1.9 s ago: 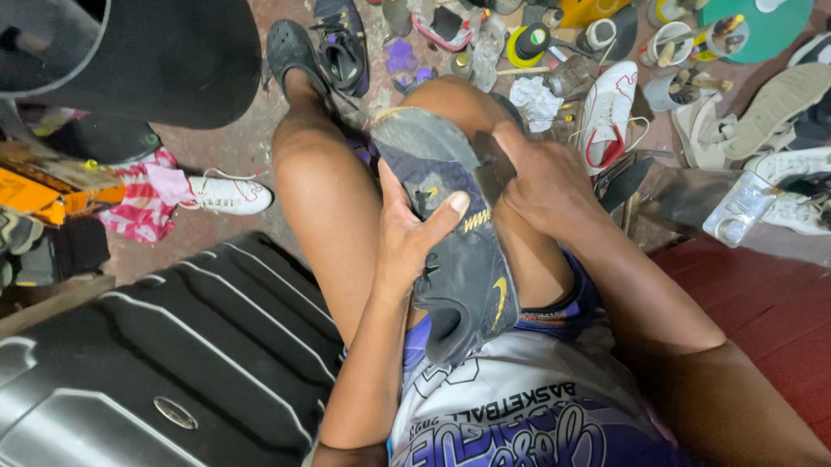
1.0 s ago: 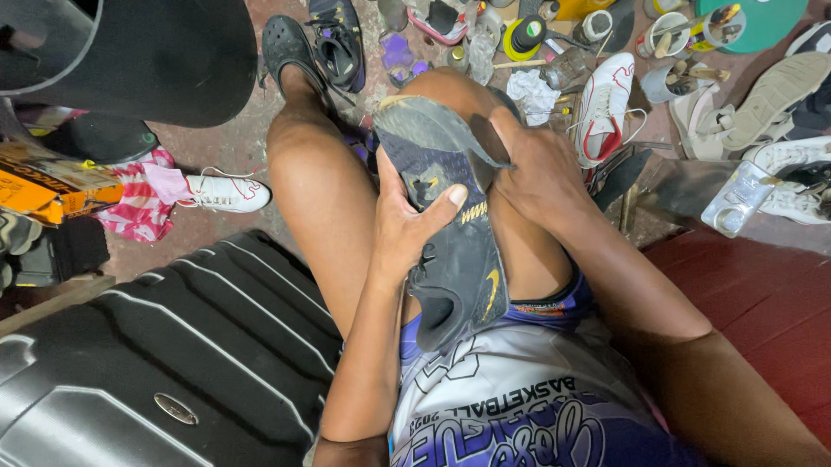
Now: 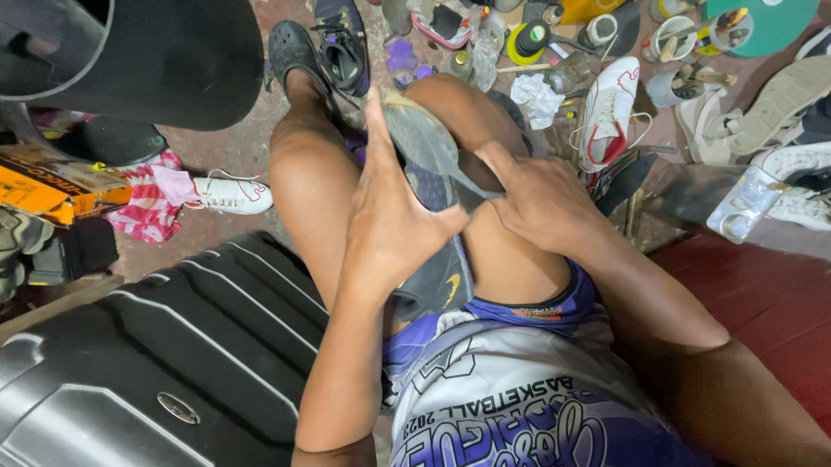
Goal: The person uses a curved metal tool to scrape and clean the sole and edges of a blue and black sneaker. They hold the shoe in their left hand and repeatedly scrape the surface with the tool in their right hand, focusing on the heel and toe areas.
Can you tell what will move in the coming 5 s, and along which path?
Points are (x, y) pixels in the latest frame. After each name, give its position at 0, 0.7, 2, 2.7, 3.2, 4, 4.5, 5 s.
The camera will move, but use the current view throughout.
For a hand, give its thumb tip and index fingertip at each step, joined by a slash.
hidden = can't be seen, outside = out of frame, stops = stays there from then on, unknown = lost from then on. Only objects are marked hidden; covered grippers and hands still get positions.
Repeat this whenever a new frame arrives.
blue and black sneaker: (432, 208) (453, 192) (412, 199) (444, 194) (448, 192) (436, 203) (449, 196) (442, 192)
curved metal knife: (476, 175) (489, 128) (454, 110) (482, 159) (495, 164) (477, 131) (487, 165) (474, 123)
gray rubber sole strip: (476, 185) (490, 160) (468, 135) (484, 153) (499, 152) (501, 155) (497, 160) (488, 141)
left hand: (465, 202)/(357, 81) (489, 159)/(371, 53) (442, 183)/(371, 61) (494, 173)/(373, 56) (480, 177)/(385, 61) (474, 192)/(392, 68) (486, 181)/(402, 70) (469, 175)/(386, 69)
right hand: (492, 202)/(486, 157) (484, 174)/(492, 135) (472, 163)/(467, 115) (473, 174)/(481, 135) (480, 152)/(489, 132) (492, 162)/(481, 124) (467, 154)/(488, 129) (476, 136)/(476, 101)

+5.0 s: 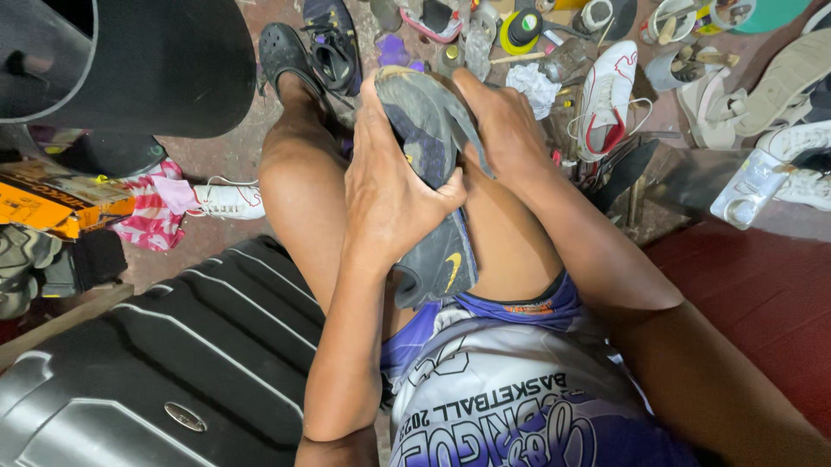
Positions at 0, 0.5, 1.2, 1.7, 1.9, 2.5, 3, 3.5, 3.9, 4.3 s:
blue and black sneaker: (428, 188) (398, 189) (426, 188) (435, 184) (439, 185) (415, 193) (430, 183) (429, 180) (422, 187) (441, 182)
curved metal knife: (460, 117) (437, 100) (471, 164) (479, 156) (475, 147) (450, 116) (471, 150) (461, 115) (458, 117) (486, 152)
gray rubber sole strip: (471, 134) (467, 133) (469, 158) (490, 148) (487, 140) (482, 137) (484, 142) (479, 130) (494, 135) (503, 145)
left hand: (455, 169)/(363, 68) (431, 202)/(367, 73) (460, 150)/(366, 59) (465, 177)/(391, 70) (465, 170)/(386, 71) (448, 181)/(376, 75) (463, 174)/(382, 68) (450, 170)/(381, 72) (453, 177)/(386, 74) (471, 177)/(401, 70)
right hand: (463, 129)/(460, 94) (461, 148)/(456, 125) (488, 168)/(487, 133) (472, 160)/(481, 124) (479, 148)/(479, 115) (459, 149)/(463, 134) (478, 166)/(469, 115) (465, 139)/(461, 101) (470, 142)/(463, 122) (502, 162)/(499, 120)

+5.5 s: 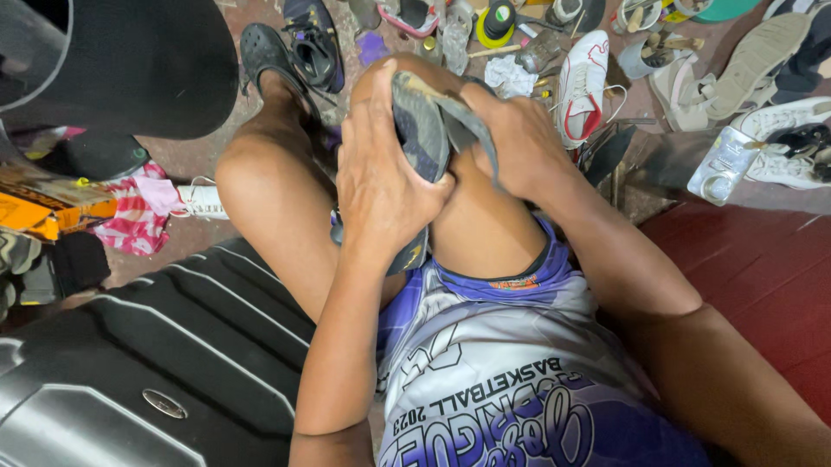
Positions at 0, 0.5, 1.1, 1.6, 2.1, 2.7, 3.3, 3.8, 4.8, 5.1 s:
blue and black sneaker: (418, 166) (422, 164) (415, 164) (415, 169) (416, 174) (390, 178) (396, 201) (401, 203) (395, 210) (394, 222)
curved metal knife: (457, 126) (462, 124) (446, 119) (450, 123) (450, 132) (485, 72) (587, 50) (545, 83) (476, 54) (443, 90)
gray rubber sole strip: (478, 130) (480, 130) (465, 123) (469, 124) (474, 135) (498, 137) (571, 117) (546, 151) (535, 118) (487, 115)
left hand: (443, 167)/(381, 59) (437, 164)/(384, 65) (437, 163)/(368, 76) (437, 168)/(372, 73) (439, 179)/(374, 76) (426, 178)/(353, 62) (415, 216)/(380, 96) (429, 231)/(383, 102) (348, 214)/(380, 106) (293, 158)/(370, 108)
right hand: (475, 146)/(469, 113) (473, 142)/(460, 86) (454, 132)/(443, 105) (457, 147)/(432, 85) (465, 145)/(448, 86) (461, 100)/(472, 128) (514, 73)/(498, 91) (461, 132)/(450, 127) (455, 87)/(444, 117) (443, 99)/(431, 120)

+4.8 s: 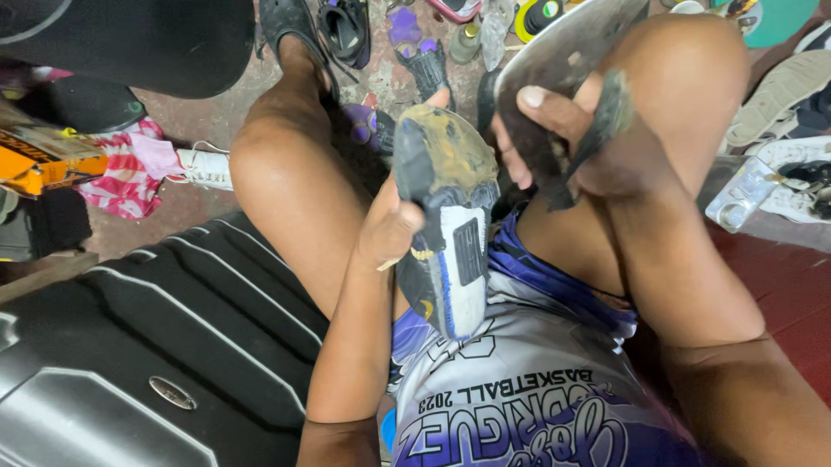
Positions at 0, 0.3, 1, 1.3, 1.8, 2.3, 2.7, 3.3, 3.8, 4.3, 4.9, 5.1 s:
blue and black sneaker: (445, 218) (428, 225) (431, 232) (432, 249) (443, 252) (445, 264) (447, 266) (446, 262) (445, 258) (448, 262) stops
curved metal knife: (561, 65) (509, 96) (486, 148) (492, 140) (486, 141) (415, 158) (415, 160) (435, 176) (444, 183) (430, 168) (446, 192) (433, 170)
gray rubber sole strip: (597, 136) (544, 126) (448, 106) stops
left hand: (407, 222)/(433, 104) (333, 148)/(413, 102) (378, 148)/(426, 148) (374, 153)/(418, 159) (403, 134)/(433, 160) (402, 148)/(439, 154) (405, 151)/(436, 159) (403, 141)/(437, 172) (393, 142)/(429, 174) (409, 154)/(440, 170) (399, 146)/(429, 180) (409, 154)/(439, 161)
right hand: (533, 97)/(510, 126) (508, 106)/(489, 126) (468, 168)/(456, 187) (484, 167)/(466, 182) (485, 118)/(475, 142) (415, 140)/(455, 140) (418, 153)/(461, 149) (430, 169)/(481, 164) (441, 171)/(486, 167) (431, 159)/(479, 163) (442, 185)/(484, 177) (435, 157)/(478, 164)

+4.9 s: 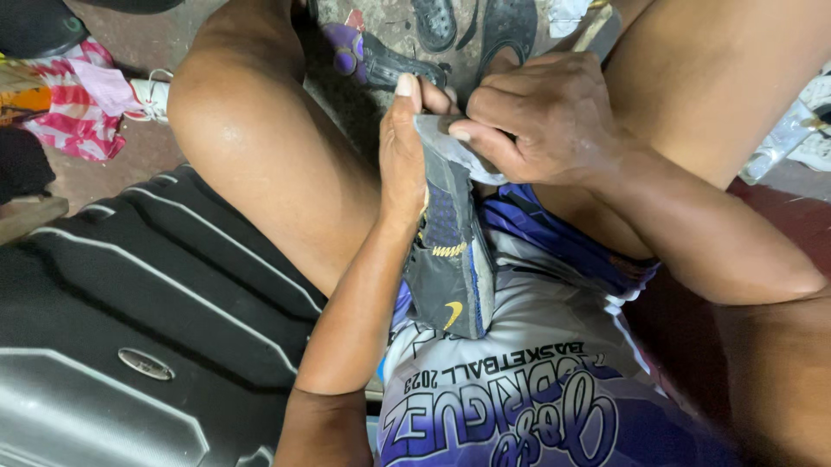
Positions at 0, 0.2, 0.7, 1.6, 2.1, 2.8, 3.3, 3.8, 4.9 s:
blue and black sneaker: (451, 224) (452, 223) (445, 220) (446, 216) (445, 215) (448, 216) (448, 214) (449, 214) (441, 210)
curved metal knife: (457, 143) (442, 115) (447, 141) (436, 120) (453, 154) (428, 120) (453, 156) (437, 121) (445, 155)
left hand: (400, 81)/(435, 125) (412, 91)/(446, 101) (395, 76)/(433, 116) (387, 78)/(429, 107) (376, 79)/(422, 119) (406, 97)/(420, 100) (391, 84)/(432, 124) (403, 96)/(434, 114) (378, 79)/(422, 118)
right hand: (452, 134)/(504, 125) (446, 98)/(498, 109) (448, 126)/(490, 123) (444, 108)/(483, 112) (448, 137)/(489, 130) (435, 109)/(473, 115) (450, 140)/(487, 132) (451, 111)/(478, 115) (451, 139)/(486, 134)

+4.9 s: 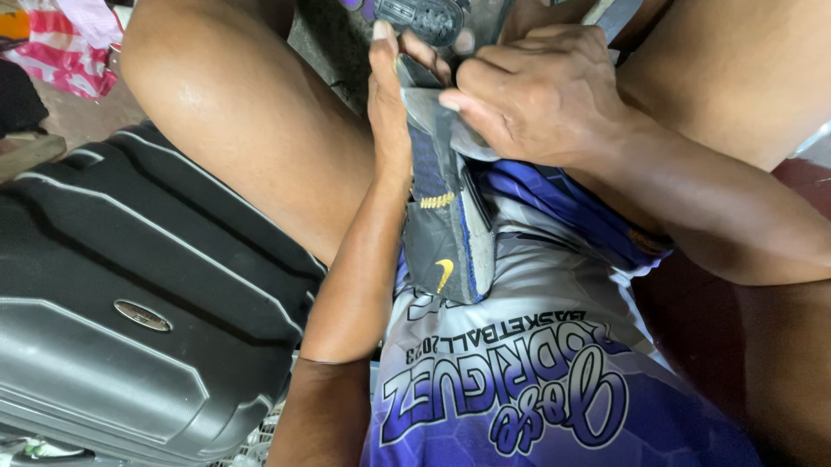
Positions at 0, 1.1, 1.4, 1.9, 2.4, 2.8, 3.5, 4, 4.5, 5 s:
curved metal knife: (447, 121) (454, 133) (447, 118) (433, 112) (450, 135) (436, 97) (429, 109) (448, 132) (431, 114) (450, 140)
left hand: (372, 30)/(424, 77) (364, 33)/(415, 75) (365, 32)/(417, 75) (376, 35)/(428, 77) (361, 29)/(413, 72) (367, 34)/(408, 61) (397, 37)/(423, 54) (366, 23)/(417, 73) (376, 31)/(423, 68) (376, 27)/(425, 69)
right hand: (454, 103)/(494, 97) (447, 118)/(487, 110) (448, 89)/(484, 90) (440, 91)/(482, 90) (444, 114)/(487, 111) (442, 75)/(474, 79) (433, 92)/(471, 82) (445, 110)/(489, 102) (440, 90)/(484, 89) (460, 128)/(483, 109)

